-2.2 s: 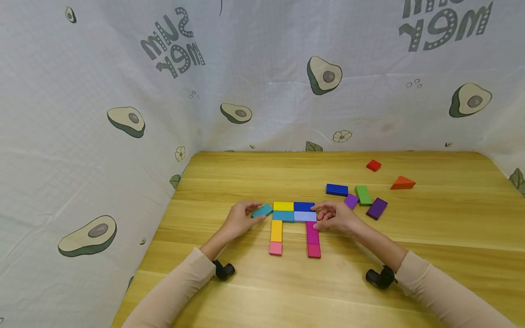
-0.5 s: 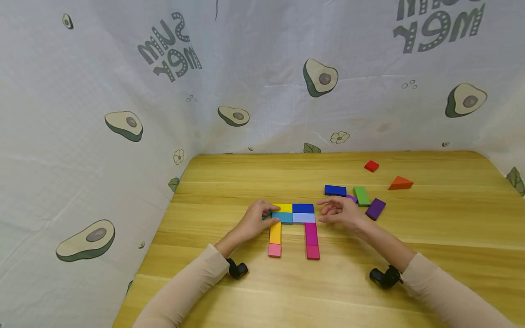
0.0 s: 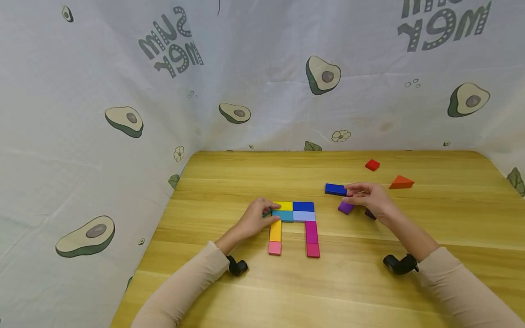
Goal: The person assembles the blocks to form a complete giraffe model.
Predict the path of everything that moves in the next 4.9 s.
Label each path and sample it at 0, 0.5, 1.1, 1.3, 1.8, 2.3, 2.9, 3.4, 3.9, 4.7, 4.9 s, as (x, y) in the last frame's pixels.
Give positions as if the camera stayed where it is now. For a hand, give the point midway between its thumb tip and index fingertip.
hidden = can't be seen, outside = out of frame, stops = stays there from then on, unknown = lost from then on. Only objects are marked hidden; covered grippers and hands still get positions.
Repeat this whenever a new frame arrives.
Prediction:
light purple rectangular block: (347, 206) (347, 204) (348, 204) (348, 204) (343, 206) (338, 207) (329, 207) stops
right hand: (355, 194) (361, 195) (362, 201) (361, 202) (357, 205) (353, 206) (345, 205) (342, 206) (341, 207) (345, 199) (347, 199)

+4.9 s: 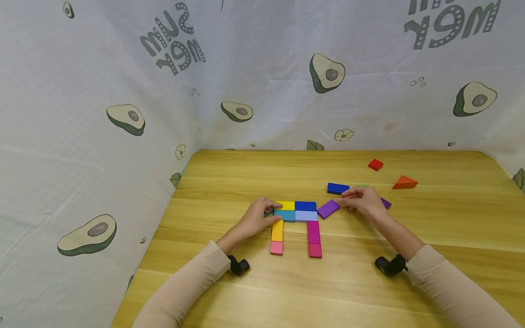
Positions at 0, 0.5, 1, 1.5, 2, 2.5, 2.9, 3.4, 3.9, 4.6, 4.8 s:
green rectangular block: (363, 187) (363, 187) (363, 187) (363, 187) (363, 187) (363, 187) (363, 187) (363, 187) (363, 187) (363, 187) (379, 187)
right hand: (350, 199) (358, 195) (358, 190) (358, 191) (360, 189) (362, 190) (362, 192) (361, 194) (361, 193) (374, 182) (378, 182)

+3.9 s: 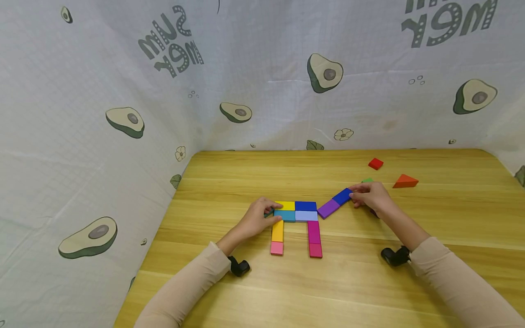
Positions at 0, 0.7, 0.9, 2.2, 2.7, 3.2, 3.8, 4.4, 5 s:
green rectangular block: (368, 180) (368, 180) (370, 187) (371, 187) (369, 188) (369, 188) (369, 188) stops
right hand: (361, 193) (373, 181) (378, 181) (384, 189) (382, 189) (380, 185) (381, 187) (384, 189) (386, 190)

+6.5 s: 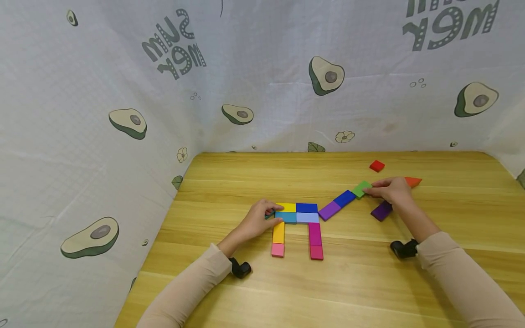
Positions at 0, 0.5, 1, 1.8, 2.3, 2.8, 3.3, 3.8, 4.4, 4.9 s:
right hand: (379, 188) (379, 187) (377, 186) (378, 187) (380, 184) (391, 190) (396, 200) (398, 206) (397, 207) (397, 201)

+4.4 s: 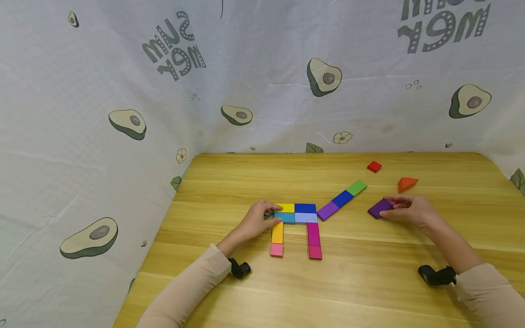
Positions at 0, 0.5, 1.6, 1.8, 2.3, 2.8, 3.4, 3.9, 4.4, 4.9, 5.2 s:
dark purple rectangular block: (380, 208) (379, 203) (384, 191) (384, 189) (383, 184) (380, 181) (373, 179) stops
orange triangular block: (407, 183) (407, 183) (411, 177) (412, 176) (415, 174) stops
right hand: (394, 206) (394, 201) (400, 188) (401, 186) (401, 182) (398, 178) (390, 175) (386, 176) (385, 176) (385, 174) (390, 169)

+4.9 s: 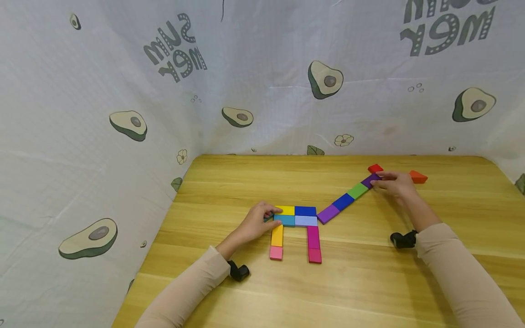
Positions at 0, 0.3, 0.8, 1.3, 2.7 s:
right hand: (387, 177) (392, 172) (390, 166) (389, 166) (397, 171)

